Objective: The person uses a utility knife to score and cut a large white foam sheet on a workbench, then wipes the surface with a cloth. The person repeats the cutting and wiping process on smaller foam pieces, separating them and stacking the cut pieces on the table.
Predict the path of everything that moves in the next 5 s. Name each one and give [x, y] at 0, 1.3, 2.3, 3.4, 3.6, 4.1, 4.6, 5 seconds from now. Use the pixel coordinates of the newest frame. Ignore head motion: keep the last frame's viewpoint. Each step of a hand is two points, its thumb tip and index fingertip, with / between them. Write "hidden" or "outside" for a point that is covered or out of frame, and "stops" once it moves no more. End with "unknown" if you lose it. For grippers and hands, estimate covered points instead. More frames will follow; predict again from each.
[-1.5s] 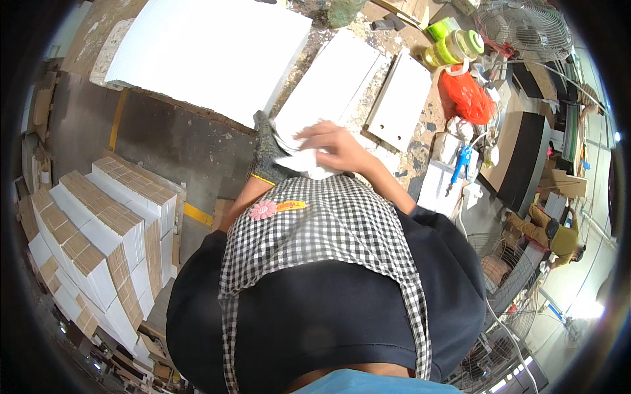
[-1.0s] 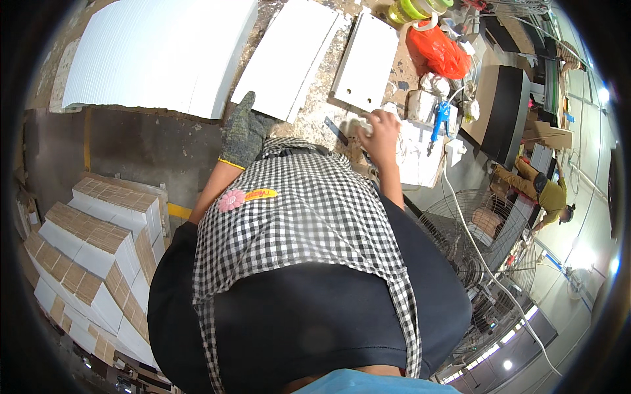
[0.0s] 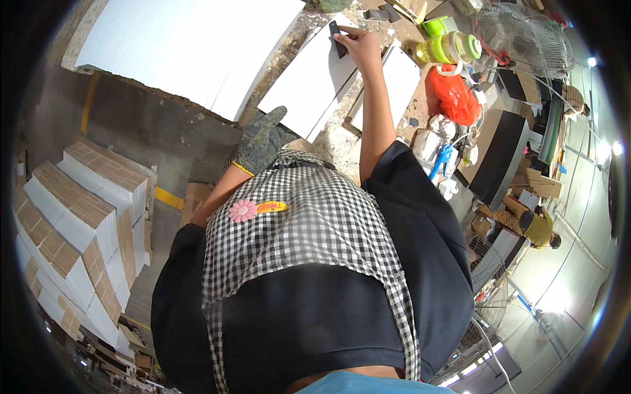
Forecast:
dark utility knife blade: [337, 39] [330, 49] [330, 47] [321, 60] [319, 61] [320, 59] [320, 60] [314, 67]
right hand: [336, 37]/[340, 29] [326, 46]/[329, 35] [325, 48]/[328, 35] [317, 58]/[321, 45] [316, 57]/[320, 44] [316, 57]/[320, 44] [313, 61]/[317, 47] [310, 65]/[314, 50]

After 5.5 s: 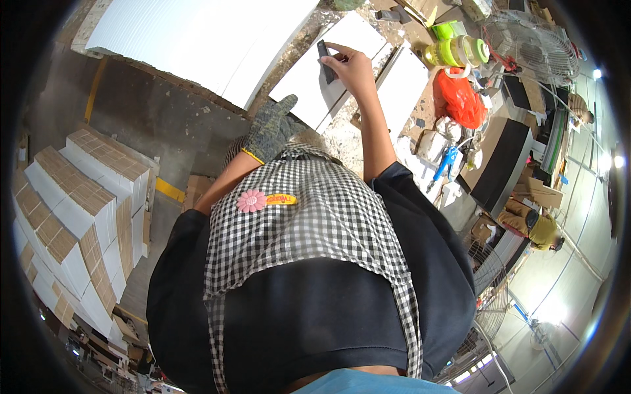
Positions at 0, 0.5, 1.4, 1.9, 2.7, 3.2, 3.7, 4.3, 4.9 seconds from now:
dark utility knife blade: [326, 62] [324, 63] [316, 75] [312, 80] [306, 86] [302, 91] [301, 92] [297, 98] [301, 94]
left hand: [295, 117]/[295, 100] [293, 119]/[295, 100] [292, 113]/[295, 102] [293, 116]/[295, 101] [294, 116]/[296, 104] [300, 122]/[297, 115] stops
right hand: [321, 62]/[325, 49] [320, 62]/[322, 48] [312, 72]/[314, 57] [307, 77]/[310, 59] [303, 82]/[304, 63] [298, 90]/[297, 69] [297, 95]/[298, 82] [295, 96]/[296, 77] [298, 94]/[298, 77]

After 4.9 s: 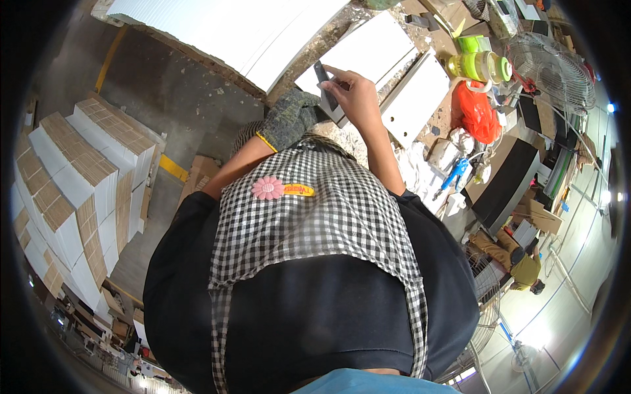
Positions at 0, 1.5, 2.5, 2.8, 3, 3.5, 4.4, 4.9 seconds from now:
dark utility knife blade: [325, 86] [330, 63] [370, 25] [367, 28] [374, 24] [409, 74] [353, 142] [359, 148]
small white panel with two holes: [356, 62] [354, 62] [347, 69] [345, 69] [346, 69] [353, 62] [357, 81] [357, 83]
left hand: [323, 115]/[321, 109] [317, 112]/[318, 102] [310, 116]/[311, 104] [308, 108]/[311, 99] [308, 112]/[313, 105] [309, 93]/[311, 85] [316, 127]/[337, 119] [295, 125]/[307, 122]
right hand: [322, 86]/[324, 68] [337, 68]/[326, 57] [371, 32]/[365, 22] [367, 36]/[361, 26] [371, 32]/[368, 24] [403, 72]/[404, 70] [351, 145]/[354, 143] [400, 167]/[416, 153]

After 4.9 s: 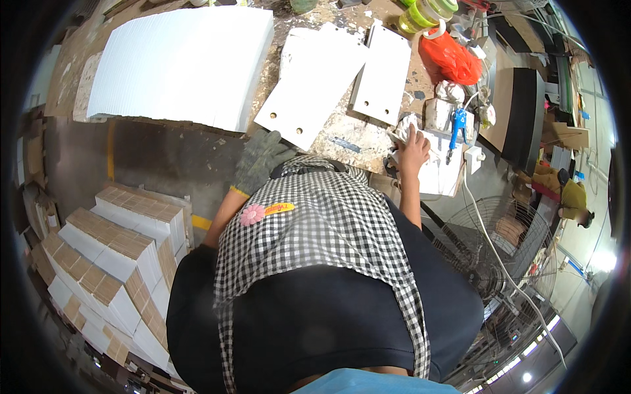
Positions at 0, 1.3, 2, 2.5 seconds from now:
white wiping cloth: [406, 140] [267, 92] [259, 85] [324, 55]
small white panel with two holes: [314, 87] [315, 75] [297, 57] [289, 61]
left hand: [276, 149]/[286, 141] [282, 126]/[284, 120] [267, 127]/[257, 105] [293, 136]/[302, 117]
right hand: [403, 145]/[411, 125] [283, 129]/[279, 110] [260, 104]/[255, 86] [321, 40]/[320, 35]

